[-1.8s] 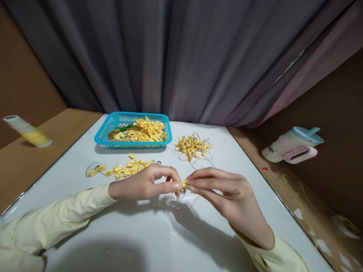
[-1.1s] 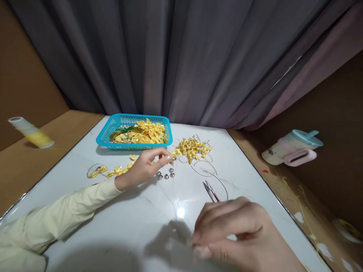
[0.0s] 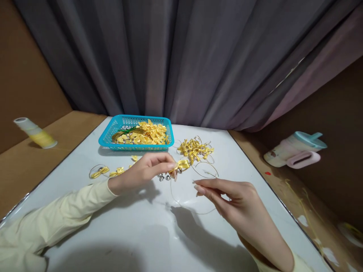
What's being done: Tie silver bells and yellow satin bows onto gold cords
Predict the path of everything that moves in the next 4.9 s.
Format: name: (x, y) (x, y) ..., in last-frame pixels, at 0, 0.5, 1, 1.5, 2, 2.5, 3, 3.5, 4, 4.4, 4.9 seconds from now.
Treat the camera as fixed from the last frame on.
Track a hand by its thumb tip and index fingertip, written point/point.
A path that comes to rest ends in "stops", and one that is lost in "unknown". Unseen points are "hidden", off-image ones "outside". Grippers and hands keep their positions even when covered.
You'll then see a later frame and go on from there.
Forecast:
yellow satin bow with silver bell and gold thread: (181, 166) (186, 176) (186, 177) (187, 179) (186, 181) (186, 181) (185, 181) (185, 181) (185, 183) (186, 190) (187, 199)
left hand: (176, 164)/(175, 175) (181, 174)/(179, 186) (181, 175)/(179, 187) (181, 178)/(179, 189) (181, 178)/(179, 191) (181, 178)/(179, 190) (178, 177)/(177, 191) (178, 177)/(177, 190) (179, 179)/(177, 192) (181, 186)/(177, 197) (182, 197)/(177, 206)
right hand: (199, 187)/(193, 188) (200, 190)/(191, 196) (198, 190)/(191, 200) (199, 191)/(190, 200) (197, 194)/(188, 200) (197, 194)/(188, 200) (196, 195)/(188, 202) (195, 193)/(187, 198) (196, 195)/(188, 196) (199, 198)/(190, 204) (198, 206)/(194, 222)

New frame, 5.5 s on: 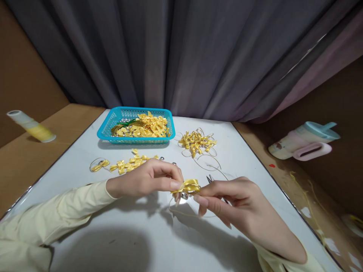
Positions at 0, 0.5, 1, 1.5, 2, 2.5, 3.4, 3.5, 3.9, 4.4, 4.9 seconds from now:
yellow satin bow with silver bell and gold thread: (188, 187) (188, 189) (188, 200) (188, 200) (188, 195) (188, 193) (188, 198) (188, 196) (188, 193) (186, 194) (185, 191)
left hand: (183, 185)/(178, 195) (182, 188)/(177, 198) (182, 199)/(177, 206) (183, 199)/(177, 206) (183, 193)/(178, 202) (182, 193)/(177, 202) (183, 197)/(175, 205) (183, 195)/(176, 204) (183, 192)/(177, 203) (181, 193)/(176, 203) (180, 190)/(174, 203)
right hand: (198, 196)/(197, 213) (197, 199)/(197, 217) (197, 210)/(204, 230) (195, 210)/(206, 233) (192, 204)/(201, 227) (192, 204)/(200, 225) (193, 207)/(200, 229) (192, 207)/(203, 230) (191, 203)/(196, 222) (190, 204)/(197, 223) (187, 200)/(190, 215)

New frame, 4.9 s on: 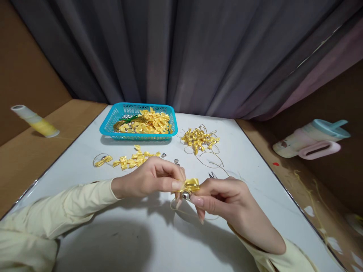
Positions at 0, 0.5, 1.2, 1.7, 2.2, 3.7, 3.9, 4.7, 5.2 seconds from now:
yellow satin bow with silver bell and gold thread: (189, 187) (188, 185) (189, 185) (186, 178) (189, 180) (189, 165) (188, 164) (189, 168) (188, 169)
left hand: (183, 186)/(178, 199) (184, 184)/(179, 196) (185, 184)/(178, 195) (181, 180)/(176, 189) (185, 182)/(181, 191) (184, 168)/(182, 178) (184, 170)/(182, 179) (184, 176)/(183, 181) (184, 175)/(184, 181)
right hand: (191, 197)/(194, 211) (188, 194)/(189, 206) (186, 191)/(189, 201) (191, 184)/(186, 191) (192, 183)/(187, 195) (194, 187)/(190, 182) (173, 200)/(168, 187) (190, 194)/(201, 218) (189, 197)/(199, 213)

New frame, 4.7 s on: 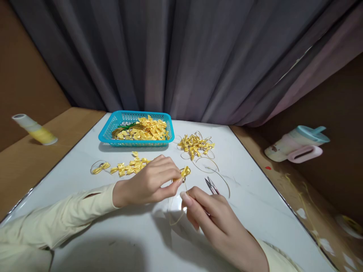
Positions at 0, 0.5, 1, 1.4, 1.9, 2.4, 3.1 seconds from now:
yellow satin bow with silver bell and gold thread: (184, 173) (183, 173) (184, 173) (184, 175) (185, 181) (185, 184) (183, 195)
left hand: (179, 180)/(179, 185) (179, 179)/(179, 186) (180, 175)/(178, 185) (180, 175)/(177, 186) (181, 179)/(177, 190) (182, 183)/(176, 196) (180, 193)/(176, 201)
right hand: (185, 197)/(195, 220) (184, 201)/(194, 216) (195, 191)/(198, 190) (187, 186)/(185, 191) (188, 191)/(194, 209) (191, 198)/(194, 211) (187, 192)/(189, 199)

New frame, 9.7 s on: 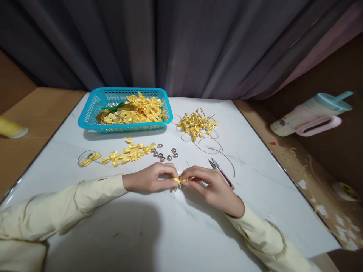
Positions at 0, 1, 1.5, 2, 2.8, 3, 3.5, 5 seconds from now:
yellow satin bow with silver bell and gold thread: (179, 181) (181, 180) (179, 181) (179, 183) (182, 174) (183, 174) (183, 174) (183, 169)
left hand: (179, 183)/(177, 189) (179, 181)/(175, 188) (177, 182)/(172, 190) (176, 184)/(172, 190) (179, 174)/(176, 183) (179, 173)/(176, 181) (179, 174)/(175, 182) (177, 168)/(179, 178)
right hand: (185, 182)/(180, 182) (254, 151)/(248, 143) unknown

